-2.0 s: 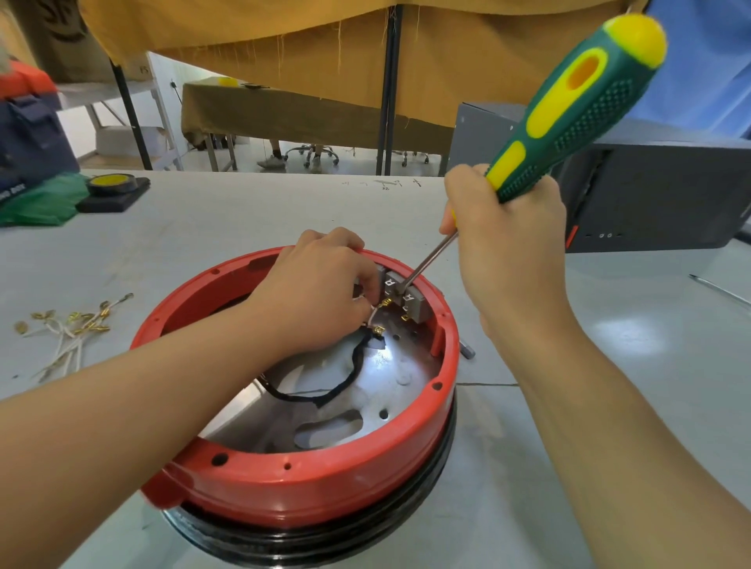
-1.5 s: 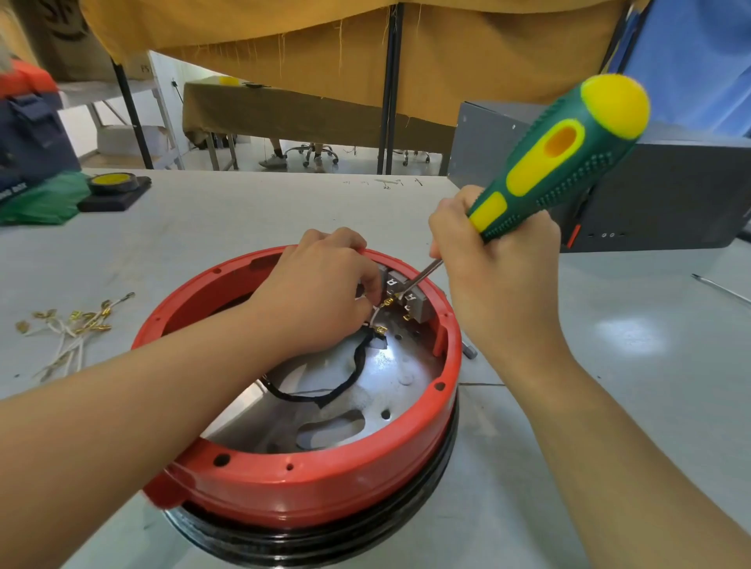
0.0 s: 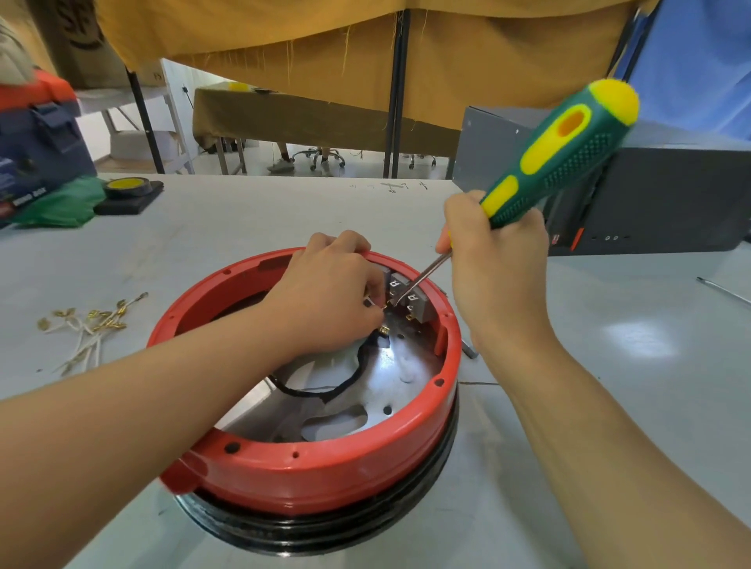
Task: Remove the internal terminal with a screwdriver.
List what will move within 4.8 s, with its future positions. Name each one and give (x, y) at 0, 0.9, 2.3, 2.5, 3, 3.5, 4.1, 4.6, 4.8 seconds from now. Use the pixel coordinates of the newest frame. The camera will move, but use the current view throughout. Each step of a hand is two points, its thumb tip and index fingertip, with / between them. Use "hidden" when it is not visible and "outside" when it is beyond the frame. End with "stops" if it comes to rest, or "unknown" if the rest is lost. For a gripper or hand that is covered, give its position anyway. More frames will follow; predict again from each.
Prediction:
green and yellow screwdriver: (519, 188) (525, 183) (520, 214) (523, 208) (525, 199) (523, 192) (508, 200) (547, 200) (535, 200)
white wire harness with brass terminals: (378, 310) (358, 306) (363, 310) (365, 309) (364, 310) (363, 311) (364, 312) (355, 305) (356, 307)
left hand: (384, 303)/(386, 306) (361, 307)/(379, 241) (359, 303)/(375, 298) (358, 302)/(374, 297) (357, 304)/(371, 302) (357, 302)/(368, 303) (355, 305)/(368, 307) (348, 291)/(350, 275) (345, 296)/(355, 242)
right hand: (451, 206)/(447, 246) (447, 186)/(445, 237) (456, 205)/(446, 256) (457, 208)/(449, 250) (458, 207)/(452, 240) (457, 202)/(442, 236) (442, 210)/(443, 253) (467, 185)/(454, 231) (459, 186)/(446, 236)

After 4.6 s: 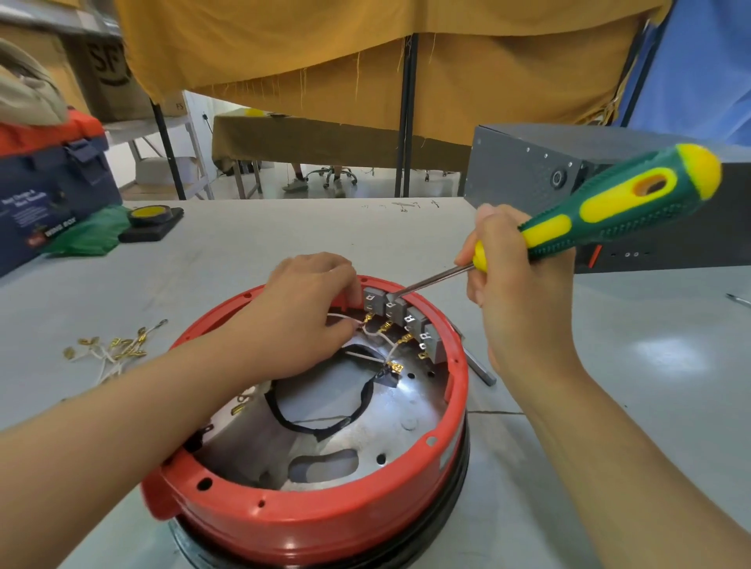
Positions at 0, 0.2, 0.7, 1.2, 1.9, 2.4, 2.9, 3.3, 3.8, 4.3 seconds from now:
green and yellow screwdriver: (561, 228) (548, 228) (514, 219) (504, 235) (516, 224) (525, 216) (532, 223) (557, 220) (591, 214) (554, 223)
round red and black cooker base: (313, 420) (313, 420) (314, 428) (314, 427) (316, 427) (316, 427) (314, 426) (314, 427) (314, 426) (328, 425)
white wire harness with brass terminals: (367, 332) (368, 334) (368, 334) (374, 338) (374, 340) (373, 342) (371, 344) (370, 342) (369, 337) (383, 337)
left hand: (360, 317)/(362, 301) (358, 322)/(366, 267) (370, 331)/(382, 289) (372, 333)/(386, 326) (373, 331)/(385, 326) (373, 332)/(378, 332) (372, 335)/(366, 336) (371, 338)/(364, 335) (368, 333)/(387, 268) (380, 313)/(378, 261)
right hand: (478, 213)/(465, 259) (470, 214)/(457, 264) (448, 208)/(449, 266) (441, 225)/(447, 275) (450, 233)/(450, 270) (458, 232)/(457, 264) (460, 222)/(453, 269) (475, 215)/(463, 268) (501, 209)/(490, 265) (478, 214)/(471, 273)

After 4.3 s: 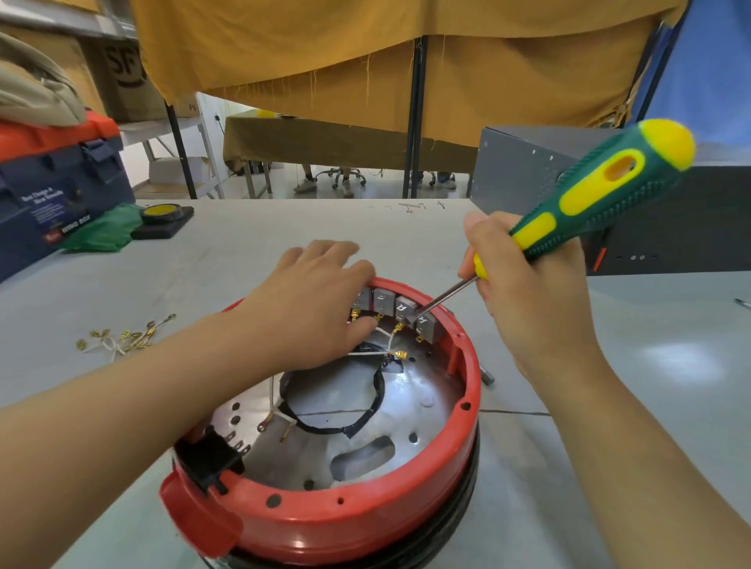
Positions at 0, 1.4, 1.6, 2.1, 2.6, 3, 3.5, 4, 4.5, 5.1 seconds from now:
green and yellow screwdriver: (548, 225) (537, 221) (518, 223) (542, 241) (542, 249) (544, 230) (520, 229) (540, 259) (553, 240) (560, 234)
left hand: (381, 312)/(379, 261) (389, 331)/(398, 327) (390, 332)/(395, 330) (387, 330)/(392, 329) stops
right hand: (474, 215)/(467, 273) (464, 237)/(465, 278) (450, 248)/(452, 285) (462, 244)/(465, 288) (459, 255)/(476, 292) (467, 245)/(469, 284) (450, 249)/(457, 283) (451, 263)/(468, 297) (470, 258)/(480, 288) (477, 255)/(488, 288)

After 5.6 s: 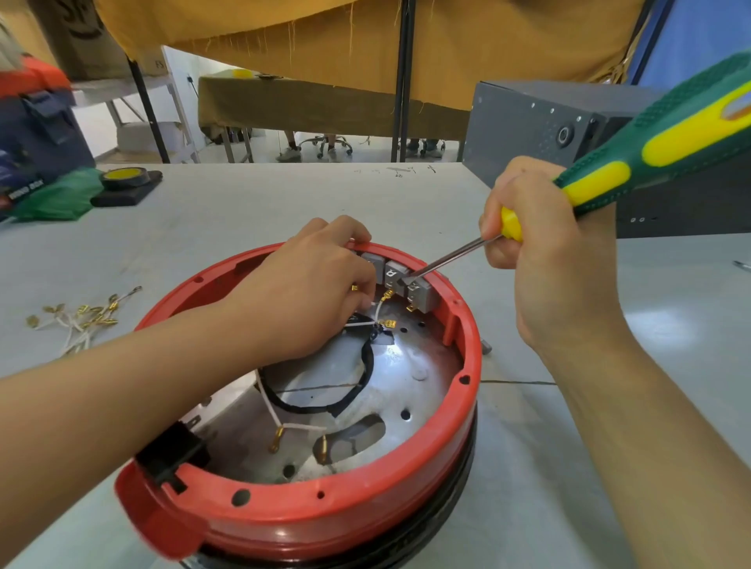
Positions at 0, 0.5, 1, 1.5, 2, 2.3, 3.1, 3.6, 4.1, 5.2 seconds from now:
green and yellow screwdriver: (604, 176) (595, 184) (558, 196) (551, 194) (549, 195) (550, 188) (562, 174) (521, 160) (537, 161) (543, 189)
white wire harness with brass terminals: (375, 313) (387, 305) (386, 296) stops
left hand: (376, 287)/(376, 296) (396, 295)/(382, 296) (382, 285)/(379, 291) (386, 290)/(380, 300) (387, 289)/(381, 305) (384, 290)/(378, 303) (381, 286)/(380, 290) (375, 288)/(372, 292) (377, 284)/(381, 287) (384, 287)/(379, 293)
right hand: (497, 191)/(501, 234) (485, 200)/(492, 242) (468, 202)/(474, 246) (467, 195)/(473, 240) (468, 196)/(471, 241) (469, 197)/(471, 239) (474, 193)/(478, 232) (449, 188)/(455, 223) (458, 178)/(468, 223) (463, 195)/(467, 241)

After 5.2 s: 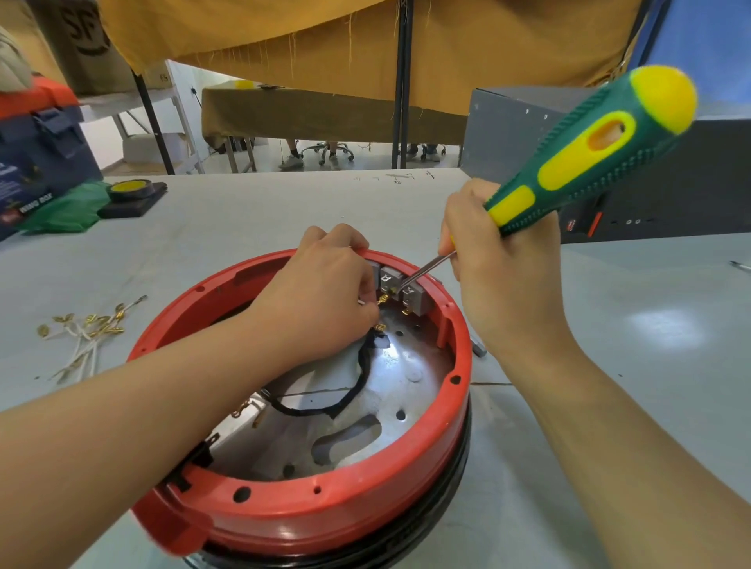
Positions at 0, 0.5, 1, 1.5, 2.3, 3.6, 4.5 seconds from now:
green and yellow screwdriver: (528, 197) (537, 194) (510, 162) (531, 176) (525, 184) (535, 193) (538, 177)
right hand: (452, 204)/(458, 247) (454, 212)/(464, 251) (438, 200)/(448, 237) (447, 194)/(460, 236) (450, 194)/(455, 239) (458, 203)/(466, 247) (458, 201)/(465, 242)

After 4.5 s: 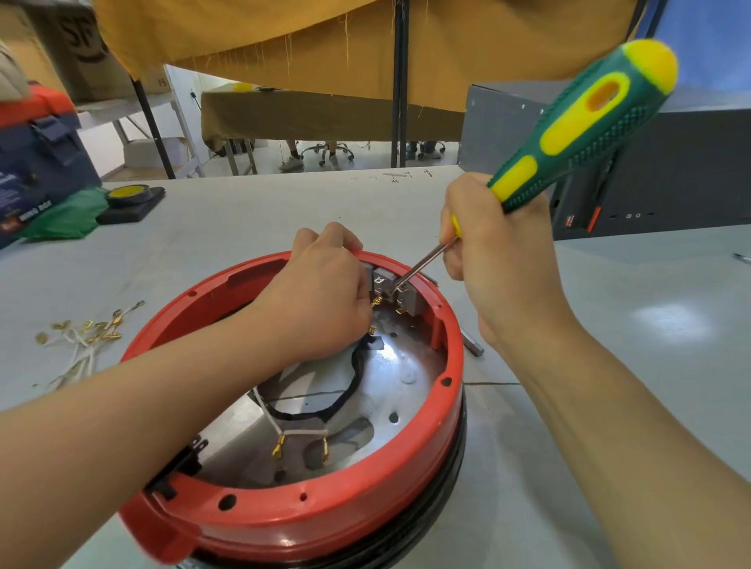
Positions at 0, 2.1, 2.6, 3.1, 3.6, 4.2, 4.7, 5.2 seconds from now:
green and yellow screwdriver: (527, 174) (480, 196) (499, 191) (516, 176) (493, 182) (506, 205) (507, 199) (513, 193)
round red and black cooker base: (295, 405) (270, 397) (272, 397) (270, 398) (272, 394) stops
white wire harness with brass terminals: (374, 306) (361, 311) (359, 310) (361, 311) stops
left hand: (368, 286)/(363, 303) (363, 307)/(356, 319) (359, 303)/(356, 315) (360, 304)/(358, 315) stops
right hand: (447, 199)/(455, 241) (372, 175)/(423, 268) (433, 153)/(429, 262) (453, 132)/(443, 242) (406, 192)/(430, 237) (408, 232)/(438, 254) (417, 228)/(451, 247) (424, 222)/(455, 247)

